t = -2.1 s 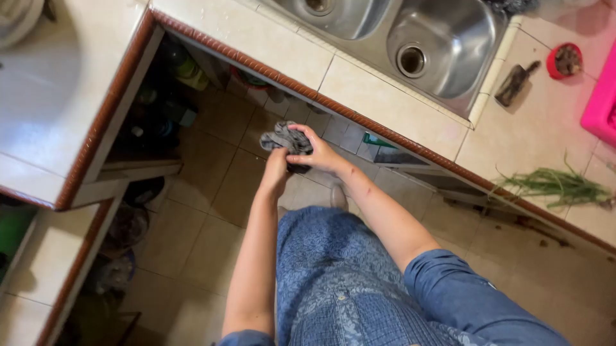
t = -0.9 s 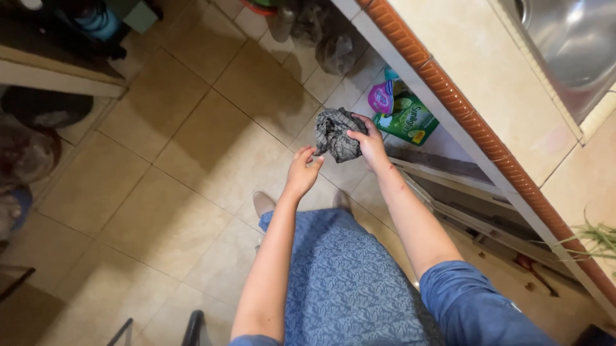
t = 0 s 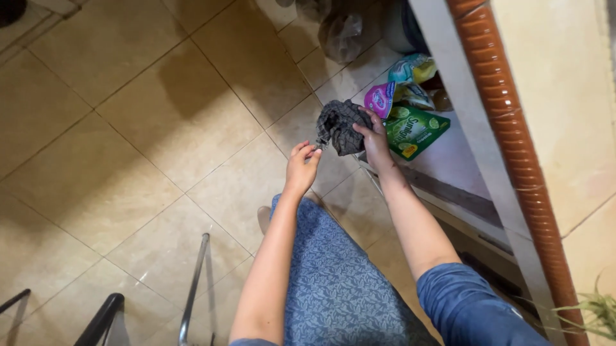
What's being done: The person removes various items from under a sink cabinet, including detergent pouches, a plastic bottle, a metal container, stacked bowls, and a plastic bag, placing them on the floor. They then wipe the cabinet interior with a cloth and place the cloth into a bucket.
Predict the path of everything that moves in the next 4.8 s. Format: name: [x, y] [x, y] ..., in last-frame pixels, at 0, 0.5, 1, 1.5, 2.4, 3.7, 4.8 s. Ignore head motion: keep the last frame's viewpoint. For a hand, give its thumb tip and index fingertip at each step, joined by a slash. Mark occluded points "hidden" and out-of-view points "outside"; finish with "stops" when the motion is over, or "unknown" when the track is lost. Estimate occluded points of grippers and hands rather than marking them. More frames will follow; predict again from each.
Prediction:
gray cloth: [343, 126] [338, 115] [312, 117] [346, 99] [355, 89] [347, 131] [344, 114]
pink detergent pouch: [380, 99] [380, 99] [380, 99] [380, 99] [380, 99] [334, 104] [282, 100]
left hand: [319, 151]/[314, 147] [312, 141]/[309, 139] [311, 129]/[314, 131] [323, 128]/[321, 126] [321, 126]/[318, 119] [319, 124]/[308, 102] [276, 105]/[277, 111]
right hand: [354, 127]/[359, 107] [349, 114]/[355, 99] [321, 115]/[320, 102] [349, 100]/[349, 91] [343, 102]/[350, 87] [349, 109]/[348, 105] [343, 124]/[346, 115]

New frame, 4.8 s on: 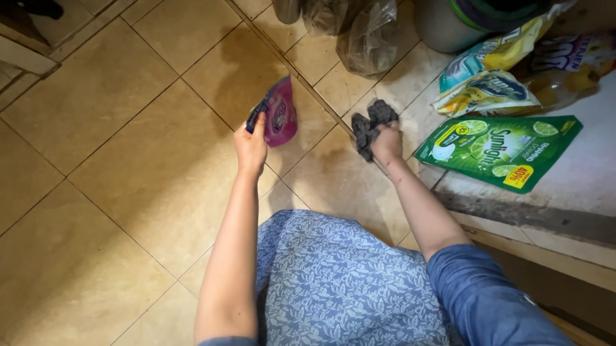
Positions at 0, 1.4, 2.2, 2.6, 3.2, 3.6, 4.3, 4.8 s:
gray cloth: [372, 126] [309, 139] [334, 103] [303, 113] [231, 144] [222, 152] [271, 118] [378, 103]
pink detergent pouch: [276, 113] [308, 89] [307, 91] [251, 105] [178, 165] [179, 163] [178, 156] [178, 156]
left hand: [262, 115]/[267, 126] [292, 91]/[296, 92] [293, 93]/[297, 92] [237, 112]/[239, 106] [162, 178]/[170, 171] [168, 175]/[159, 171] [288, 145]/[248, 96] [376, 121]/[375, 97]
right hand: [373, 141]/[376, 127] [315, 101]/[296, 103] [343, 89]/[320, 89] [313, 103]/[299, 102] [231, 136]/[227, 139] [221, 146]/[217, 147] [272, 120]/[267, 115] [396, 101]/[392, 100]

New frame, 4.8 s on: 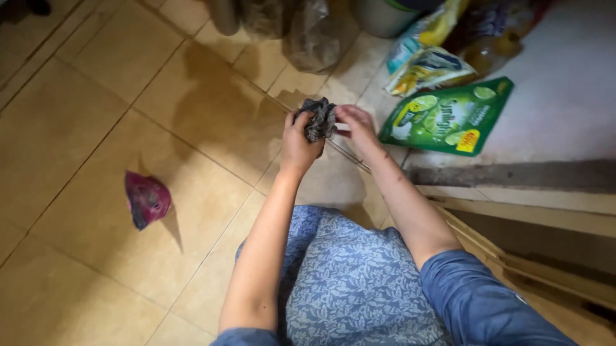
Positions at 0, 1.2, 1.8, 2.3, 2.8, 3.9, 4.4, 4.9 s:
gray cloth: [318, 118] [329, 131] [217, 162] [169, 193] [182, 194] [311, 116] [303, 116] [248, 150]
green Sunlight pouch: [449, 118] [425, 120] [254, 106] [139, 139] [137, 153] [135, 142] stops
white and yellow pouch: [429, 71] [429, 71] [429, 71] [429, 71] [429, 71] [392, 74] [370, 69] [226, 81]
left hand: [320, 135]/[312, 113] [331, 142]/[325, 122] [225, 168]/[206, 157] [178, 196]/[157, 189] [189, 197]/[172, 189] [316, 129]/[308, 108] [310, 125]/[299, 106] [257, 151]/[240, 139]
right hand: [337, 111]/[335, 110] [397, 139]/[388, 146] [270, 139]/[269, 143] [175, 153]/[176, 155] [175, 166]/[171, 151] [404, 64]/[425, 40] [387, 51]/[388, 45] [214, 91]/[211, 89]

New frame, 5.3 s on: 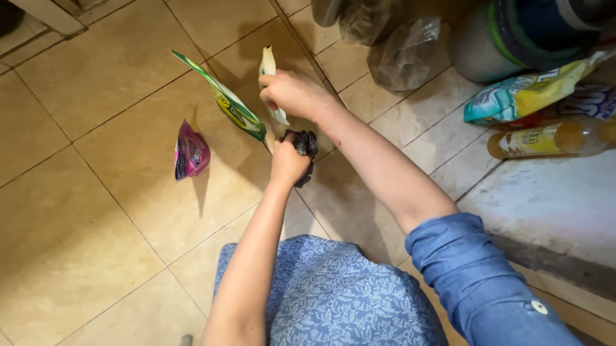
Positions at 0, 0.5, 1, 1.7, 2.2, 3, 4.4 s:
gray cloth: [304, 149] [310, 144] [376, 127] [463, 148] [449, 150] [410, 145] [354, 162]
plastic bottle of yellow liquid: [549, 139] [549, 139] [549, 139] [528, 154] [537, 148] [462, 127] [401, 141]
left hand: [310, 152]/[298, 135] [316, 149]/[304, 131] [385, 136]/[373, 116] [460, 164]/[465, 139] [447, 163]/[450, 139] [412, 156]/[412, 133] [365, 172]/[358, 150]
right hand: [275, 104]/[276, 101] [301, 94]/[272, 88] [419, 94]/[412, 83] [583, 138]/outside [559, 139]/[590, 143] [492, 124]/[521, 114] [393, 149]/[426, 125]

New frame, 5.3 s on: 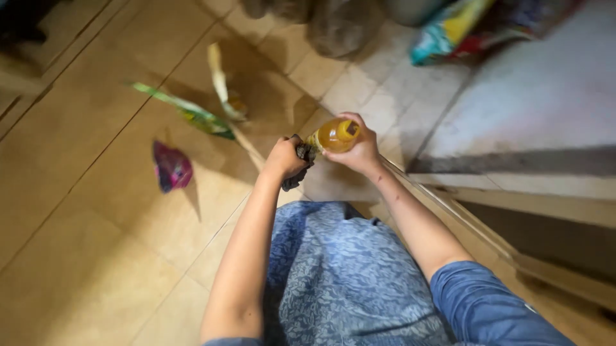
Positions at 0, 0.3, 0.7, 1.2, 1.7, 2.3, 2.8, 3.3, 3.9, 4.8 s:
gray cloth: [300, 160] [363, 162] [434, 180] [457, 199] [431, 166] [385, 112] [321, 72] [352, 78] [337, 73] [337, 73]
plastic bottle of yellow liquid: [334, 136] [407, 163] [477, 204] [504, 212] [415, 193] stops
clear plastic bag with brown contents: [339, 29] [339, 29] [339, 29] [339, 29] [339, 29] [339, 29] [339, 29] [339, 29] [322, 15] [259, 36]
left hand: [310, 163]/[303, 145] [366, 171]/[366, 151] [429, 191]/[432, 171] [451, 210]/[457, 192] [429, 175]/[426, 147] [390, 131]/[375, 87] [317, 114]/[292, 83] [304, 101]/[290, 82] [294, 92]/[284, 80] [278, 99]/[268, 89]
right hand: [323, 151]/[338, 117] [385, 170]/[412, 147] [449, 206]/[483, 192] [469, 209]/[507, 203] [427, 219]/[441, 227] [389, 99]/[379, 94] [333, 48]/[339, 48] [347, 61]/[353, 48] [324, 29]/outside [259, 6]/[254, 3]

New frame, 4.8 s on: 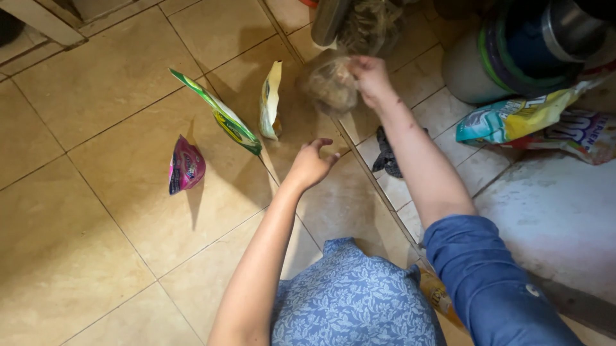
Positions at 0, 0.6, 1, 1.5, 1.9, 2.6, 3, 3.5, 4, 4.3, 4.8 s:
clear plastic bag with brown contents: [330, 84] [301, 96] [289, 75] [278, 75] stops
clear plastic bag with dark contents: [371, 27] [371, 27] [371, 27] [371, 27] [365, 40] [360, 83] [316, 181] [233, 192] [212, 177] [195, 186] [212, 186]
left hand: [337, 155]/[328, 140] [322, 155]/[315, 144] [319, 147]/[302, 126] [319, 135]/[291, 104] [325, 134]/[308, 107] [321, 148]/[313, 134] [285, 189]/[286, 178] [209, 202]/[214, 199] [218, 190]/[200, 170] [230, 177]/[203, 159] [293, 147]/[291, 142]
right hand: [347, 63]/[342, 59] [307, 76]/[304, 68] [302, 63]/[300, 56] [334, 48]/[338, 35] [367, 38]/outside [352, 80]/[361, 72] [304, 175]/[309, 165] [228, 197]/[230, 183] [223, 188]/[222, 172] [228, 189]/[218, 173] [312, 60]/[309, 49]

